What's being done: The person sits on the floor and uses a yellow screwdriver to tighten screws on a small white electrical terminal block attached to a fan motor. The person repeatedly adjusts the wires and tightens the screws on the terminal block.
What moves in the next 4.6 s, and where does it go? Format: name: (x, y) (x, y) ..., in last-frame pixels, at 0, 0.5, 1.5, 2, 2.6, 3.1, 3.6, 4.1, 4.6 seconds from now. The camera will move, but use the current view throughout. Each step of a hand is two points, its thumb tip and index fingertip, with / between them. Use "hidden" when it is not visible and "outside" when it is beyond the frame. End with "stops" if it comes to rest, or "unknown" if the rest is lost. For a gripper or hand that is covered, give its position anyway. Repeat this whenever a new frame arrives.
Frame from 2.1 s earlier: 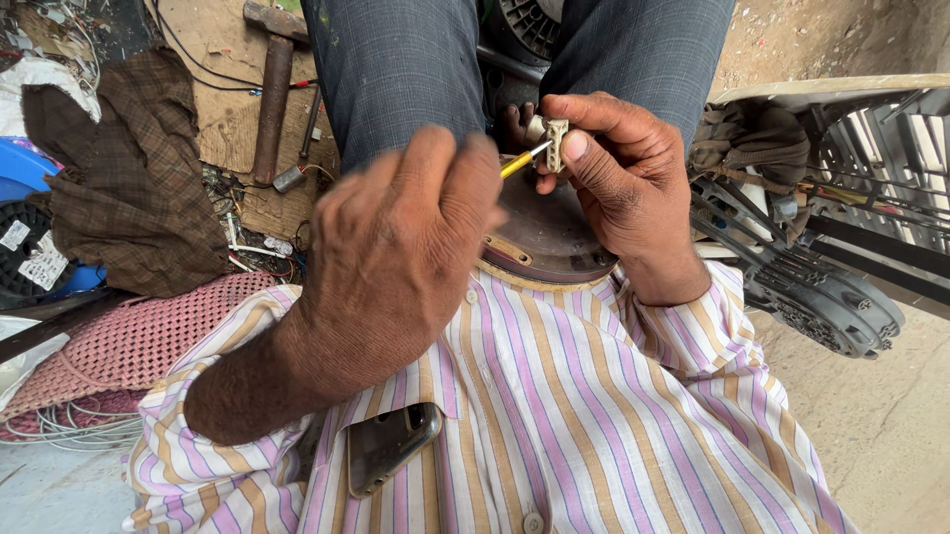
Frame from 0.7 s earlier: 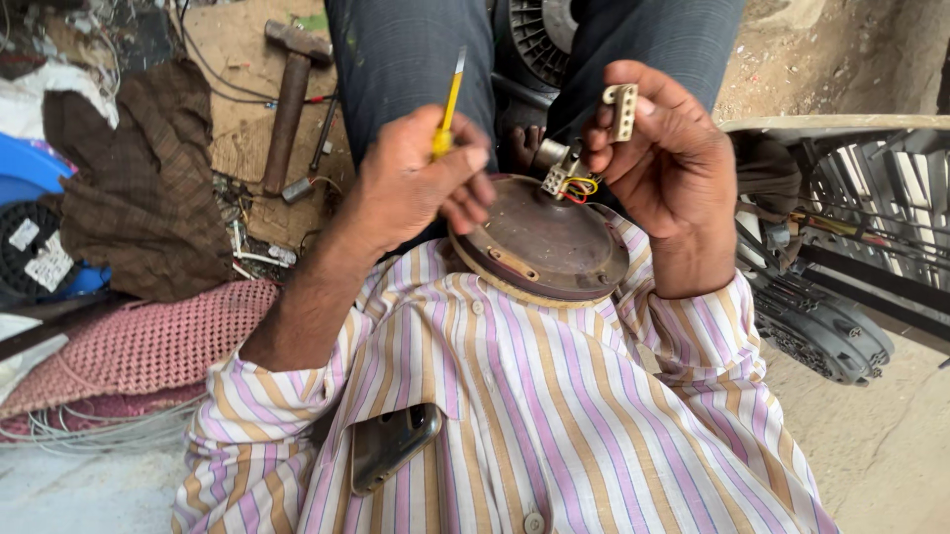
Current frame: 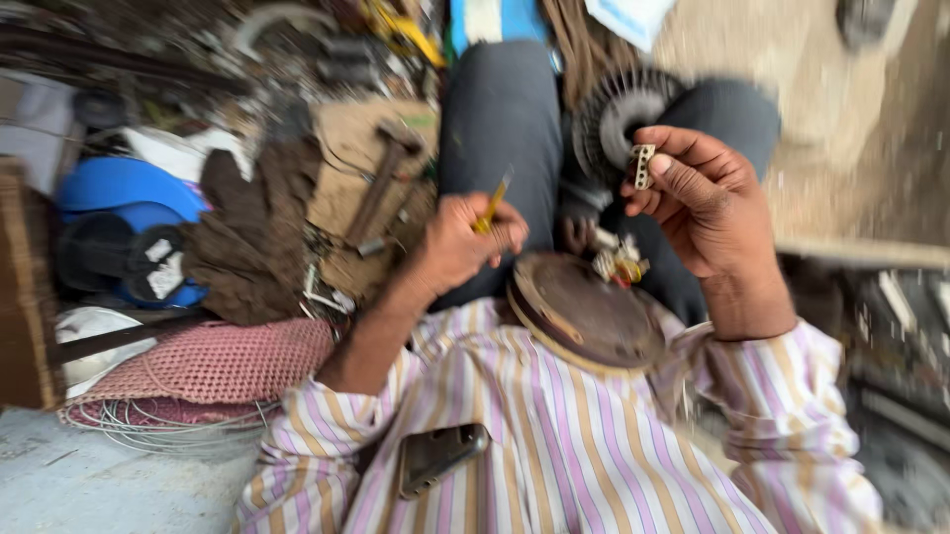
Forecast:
yellow screwdriver: (493, 205) (449, 224) (600, 251) (626, 292) (640, 273) (602, 278) (597, 284) (597, 283) (619, 279)
round brown fan motor: (586, 309) (586, 309) (628, 314) (636, 322) (632, 321) (624, 310) stops
left hand: (523, 229)/(521, 227) (479, 244)/(484, 233) (621, 258)/(628, 237) (635, 267)/(638, 244) (633, 255)/(655, 233) (580, 295)/(586, 268) (570, 303)/(597, 283) (576, 298)/(593, 282) (605, 306)/(609, 288)
right hand: (660, 156)/(645, 133) outside (630, 289)/(637, 236) (628, 291)/(636, 242) (626, 291)/(634, 234) (621, 279)/(631, 240) stops

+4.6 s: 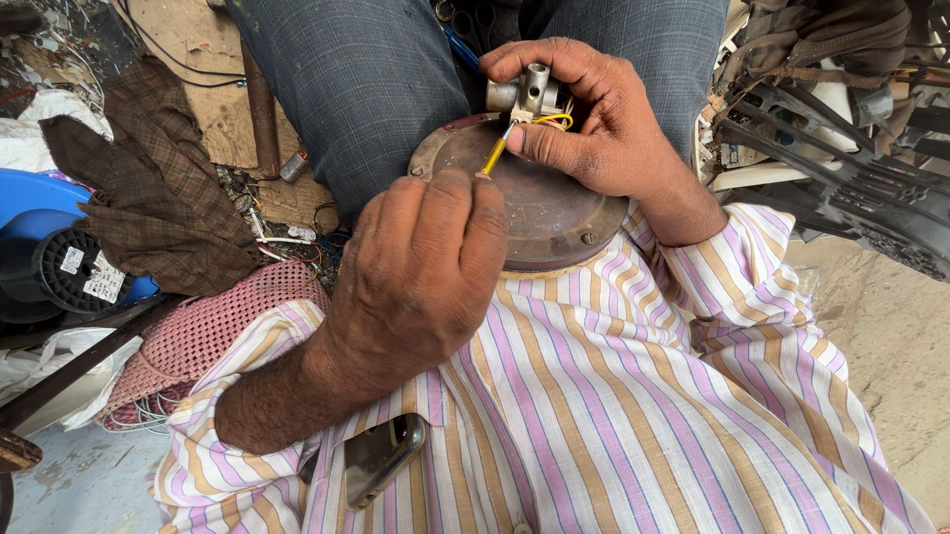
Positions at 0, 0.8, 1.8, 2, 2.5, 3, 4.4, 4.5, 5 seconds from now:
yellow screwdriver: (488, 165) (491, 156) (491, 149) (475, 165) (458, 185) (440, 209) (290, 94) (301, 3) outside
round brown fan motor: (521, 190) (520, 190) (523, 190) (521, 187) (520, 191) (520, 190) (510, 57) outside outside
left hand: (483, 209)/(478, 183) (477, 193)/(478, 171) (499, 175)/(502, 146) (483, 173)/(488, 146) (491, 171)/(495, 140) (490, 177)/(503, 137) (455, 96)/(420, 89) (471, 15)/outside outside
right hand: (508, 144)/(503, 83) (502, 143)/(498, 82) (502, 139)/(500, 80) (501, 140)/(499, 81) (500, 143)/(494, 77) (498, 142)/(492, 73) (518, 22)/outside outside outside

